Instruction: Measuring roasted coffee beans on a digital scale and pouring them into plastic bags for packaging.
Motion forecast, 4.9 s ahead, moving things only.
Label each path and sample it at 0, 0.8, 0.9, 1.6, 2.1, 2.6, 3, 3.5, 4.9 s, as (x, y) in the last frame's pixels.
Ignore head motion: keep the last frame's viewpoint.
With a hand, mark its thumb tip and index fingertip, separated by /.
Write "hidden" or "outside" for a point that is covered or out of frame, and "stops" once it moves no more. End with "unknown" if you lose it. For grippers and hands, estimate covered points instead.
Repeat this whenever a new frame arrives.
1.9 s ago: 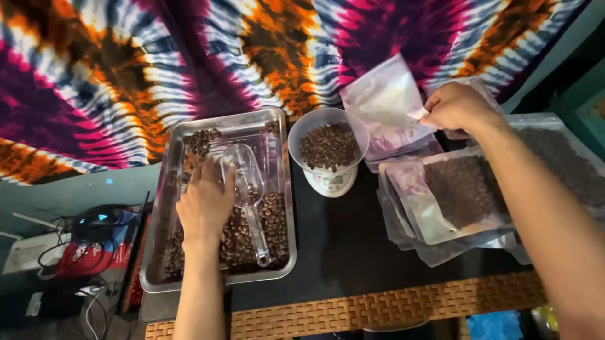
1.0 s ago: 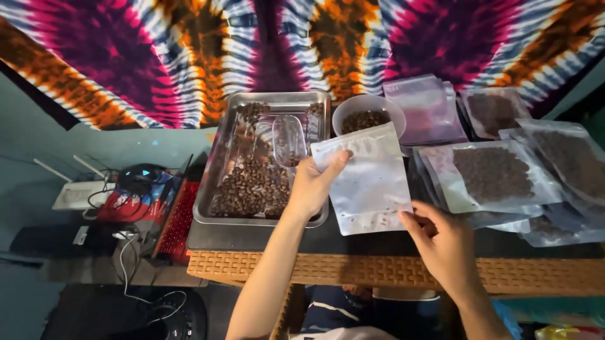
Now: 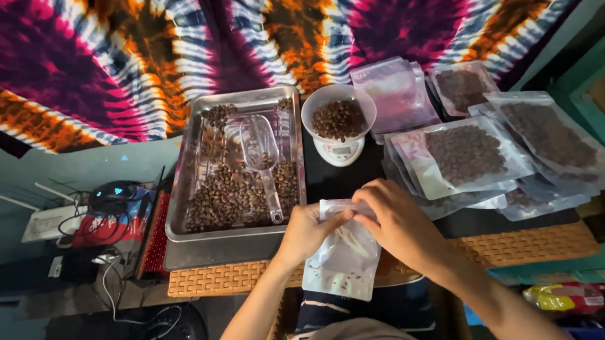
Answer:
clear zip pouch: (343, 250) (358, 251) (356, 252) (356, 213) (359, 210) (355, 204) stops
translucent plastic bowl: (338, 114) (338, 114) (338, 114) (337, 112) (339, 113) (341, 100) (348, 110) (353, 108) (355, 111)
left hand: (350, 219)/(344, 221) (357, 229)/(363, 216) (353, 238)/(358, 203) (315, 166)/(371, 175) (319, 157)/(368, 168) (313, 159)/(356, 157) (313, 160)/(352, 153) (311, 161)/(359, 163) (313, 157)/(358, 155)
right hand: (357, 220)/(355, 203) (357, 226)/(377, 231) (356, 234)/(373, 238) (357, 106)/(371, 101) (371, 114)/(370, 103) (376, 96)/(365, 84) (389, 113)/(384, 75) (398, 116)/(388, 67) (398, 122)/(393, 72)

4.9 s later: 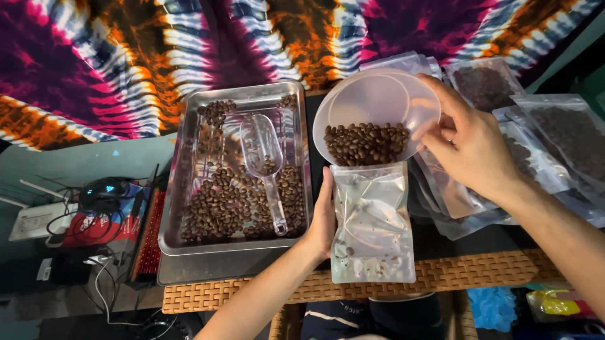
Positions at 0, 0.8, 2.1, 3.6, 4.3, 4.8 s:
translucent plastic bowl: (375, 119) (377, 120) (377, 122) (382, 126) (390, 131) (383, 74)
left hand: (326, 170)/(374, 166) (325, 170)/(370, 162) (320, 171)/(373, 163) (323, 171)/(376, 167) (322, 173)/(368, 159) (325, 174)/(384, 181)
right hand: (424, 133)/(422, 76) (425, 133)/(422, 78) (429, 135)/(426, 84) (435, 139)/(442, 94) (452, 137)/(458, 106) (422, 102)/(427, 52)

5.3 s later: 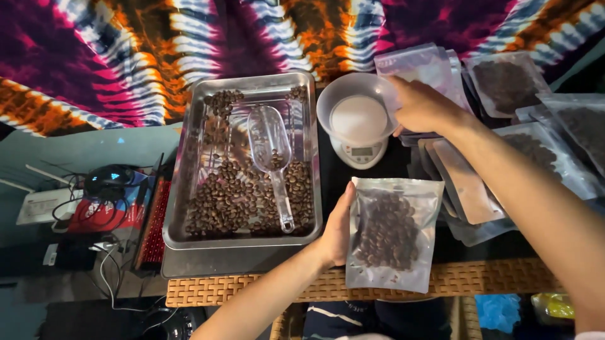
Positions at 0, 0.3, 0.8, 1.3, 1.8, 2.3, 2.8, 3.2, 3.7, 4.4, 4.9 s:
clear zip pouch: (392, 233) (392, 232) (386, 221) (366, 186) (359, 196) (360, 200) (359, 202) (359, 202) (360, 202) (352, 186) (364, 153)
left hand: (356, 174)/(400, 187) (355, 173)/(399, 184) (359, 186)/(385, 191) (355, 143)/(354, 139) (358, 148)/(348, 146) (360, 151)/(352, 153) (372, 156)/(362, 154) (372, 161)/(361, 157) (372, 161)/(364, 159) (330, 134)/(333, 139) (343, 146)/(347, 160)
right hand: (397, 114)/(383, 77) (397, 116)/(389, 80) (386, 102)/(396, 78) (391, 150)/(392, 162) (374, 146)/(375, 157) (380, 145)/(374, 153) (371, 154)/(373, 160) (371, 151)/(374, 158) (368, 156)/(372, 159) (366, 157)/(372, 154) (373, 163)/(387, 136)

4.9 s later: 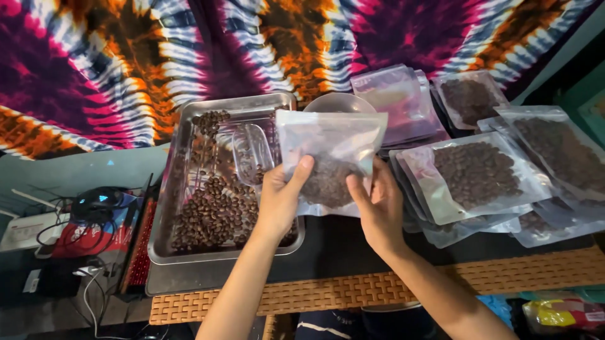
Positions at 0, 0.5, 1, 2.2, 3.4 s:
clear zip pouch: (329, 162) (356, 141) (500, 43) (471, 99) (468, 99)
filled pouch of coffee beans: (556, 148) (556, 148) (556, 148) (556, 148) (578, 153)
left hand: (312, 157)/(318, 170) (323, 166)/(332, 180) (463, 67)/(444, 93) (452, 92)/(430, 97) (543, 162)/(492, 120)
right hand: (340, 172)/(353, 147) (398, 167)/(402, 149) (557, 39)/(570, 20) (524, 77)/(527, 74) (573, 157)/(583, 159)

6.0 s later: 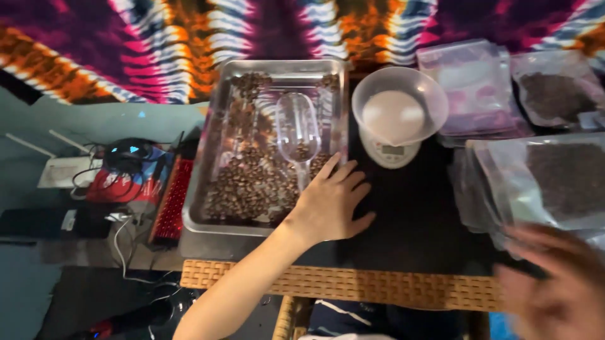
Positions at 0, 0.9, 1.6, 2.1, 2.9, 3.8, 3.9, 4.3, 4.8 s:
clear plastic scoop: (299, 136) (299, 136) (299, 136) (294, 133) (311, 130) (284, 142) (297, 154) (298, 139) (322, 164)
white digital scale: (391, 149) (392, 148) (384, 148) (380, 154) stops
left hand: (374, 215)/(367, 187) (351, 210)/(351, 177) (347, 186)/(351, 155) (248, 195)/(232, 181) (243, 96)/(234, 74) (233, 180)/(230, 166) (230, 188)/(230, 178) (237, 193)/(228, 175) (246, 211)/(248, 192)
right hand: (528, 283)/(507, 244) (376, 163)/(412, 154) (378, 164)/(418, 144) (285, 209)/(291, 170) (321, 146)/(324, 127) (294, 172)/(275, 149) (310, 185)/(285, 156) (300, 170)/(283, 143) (333, 157)/(332, 149)

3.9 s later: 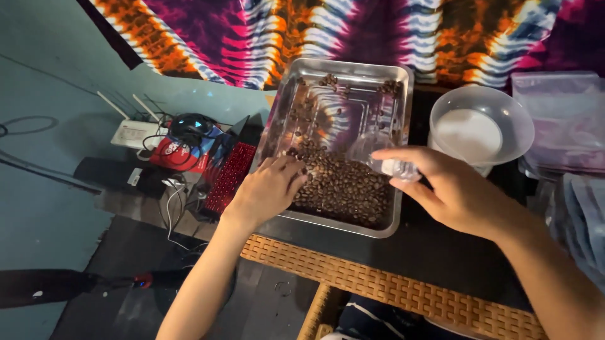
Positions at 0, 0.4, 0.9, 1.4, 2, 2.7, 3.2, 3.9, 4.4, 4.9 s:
clear plastic scoop: (380, 156) (386, 142) (409, 171) (387, 211) (388, 204) (405, 197) (410, 197) (414, 210) (414, 208) (413, 201)
left hand: (305, 176)/(303, 166) (306, 182)/(299, 164) (314, 200)/(315, 183) (355, 204)/(364, 188) (330, 164)/(322, 132) (363, 188)/(357, 171) (353, 128)/(342, 139) (433, 179)/(417, 177) (430, 178)/(423, 173) (339, 221)/(347, 178)
right hand: (397, 187)/(376, 155) (389, 171)/(379, 143) (434, 164)/(431, 157) (424, 238)/(431, 219) (432, 259)/(442, 237) (439, 256)/(450, 238) (439, 256)/(453, 238) (437, 257)/(450, 239) (440, 259)/(454, 240) (449, 257)/(460, 241)

